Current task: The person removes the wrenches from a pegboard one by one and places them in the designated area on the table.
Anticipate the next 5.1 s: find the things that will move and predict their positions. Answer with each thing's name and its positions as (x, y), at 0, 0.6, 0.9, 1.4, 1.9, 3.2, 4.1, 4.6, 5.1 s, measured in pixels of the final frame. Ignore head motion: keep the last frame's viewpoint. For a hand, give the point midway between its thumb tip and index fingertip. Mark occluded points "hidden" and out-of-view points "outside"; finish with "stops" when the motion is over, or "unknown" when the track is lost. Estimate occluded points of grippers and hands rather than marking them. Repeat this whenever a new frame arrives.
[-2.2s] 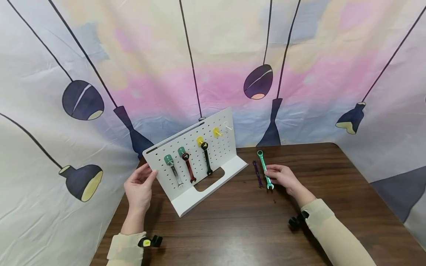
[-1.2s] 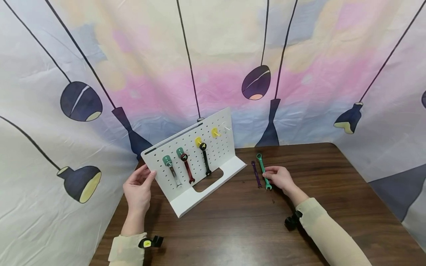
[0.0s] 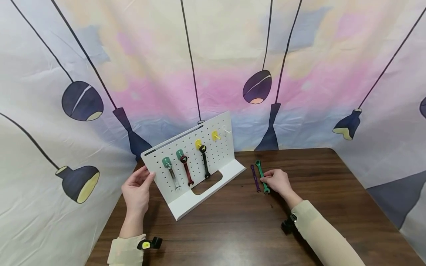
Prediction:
right hand: (257, 178) (258, 179) (258, 179) (259, 179) (259, 177) (244, 165) (225, 161) (220, 161) (220, 161)

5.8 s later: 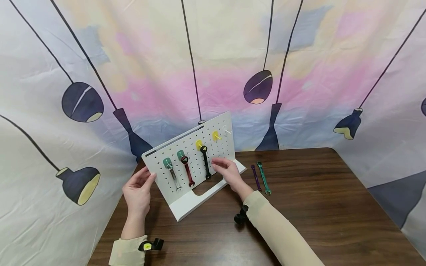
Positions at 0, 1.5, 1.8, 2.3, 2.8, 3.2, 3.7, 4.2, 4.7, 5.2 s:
black wrench: (206, 162) (206, 162) (207, 162) (207, 164) (209, 167) (211, 168) (211, 168) (212, 168) stops
right hand: (207, 163) (201, 166) (200, 167) (201, 169) (203, 172) (205, 172) (205, 173) (207, 173) (210, 174) (210, 175)

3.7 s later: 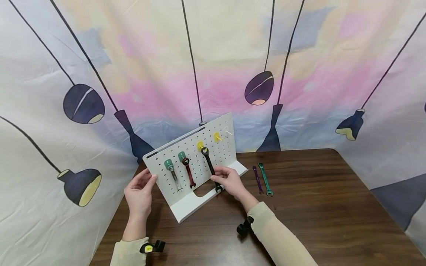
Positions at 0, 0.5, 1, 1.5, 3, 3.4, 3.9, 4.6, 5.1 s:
black wrench: (212, 169) (213, 170) (216, 171) (216, 171) (217, 169) (216, 171) (217, 172) (230, 173) (250, 173)
right hand: (207, 174) (208, 175) (211, 176) (211, 176) (211, 174) (211, 175) (212, 176) (224, 177) (246, 176)

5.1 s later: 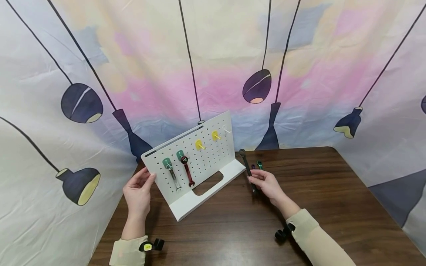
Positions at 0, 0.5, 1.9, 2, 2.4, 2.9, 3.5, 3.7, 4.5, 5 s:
black wrench: (248, 171) (269, 172) (272, 174) (272, 174) (270, 175) (270, 176) (270, 177) (270, 177) (267, 179) (264, 181)
right hand: (244, 175) (263, 172) (269, 175) stops

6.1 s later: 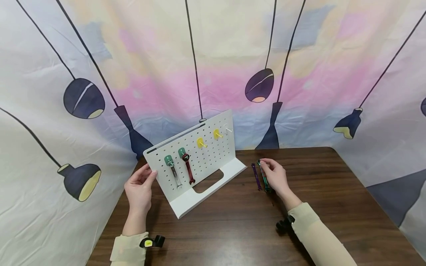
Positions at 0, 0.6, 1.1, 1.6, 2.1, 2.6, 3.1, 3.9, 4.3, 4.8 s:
right hand: (256, 161) (243, 159) (230, 161) (223, 163) (217, 163) (207, 165) (198, 166) (184, 172) (183, 174) (186, 180)

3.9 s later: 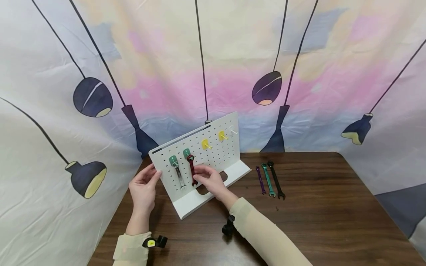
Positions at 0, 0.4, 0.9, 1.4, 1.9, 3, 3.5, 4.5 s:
red wrench: (192, 170) (193, 171) (196, 174) (197, 177) (199, 178) (203, 178) stops
right hand: (188, 173) (187, 175) (190, 180) (191, 184) (193, 185) (199, 186) stops

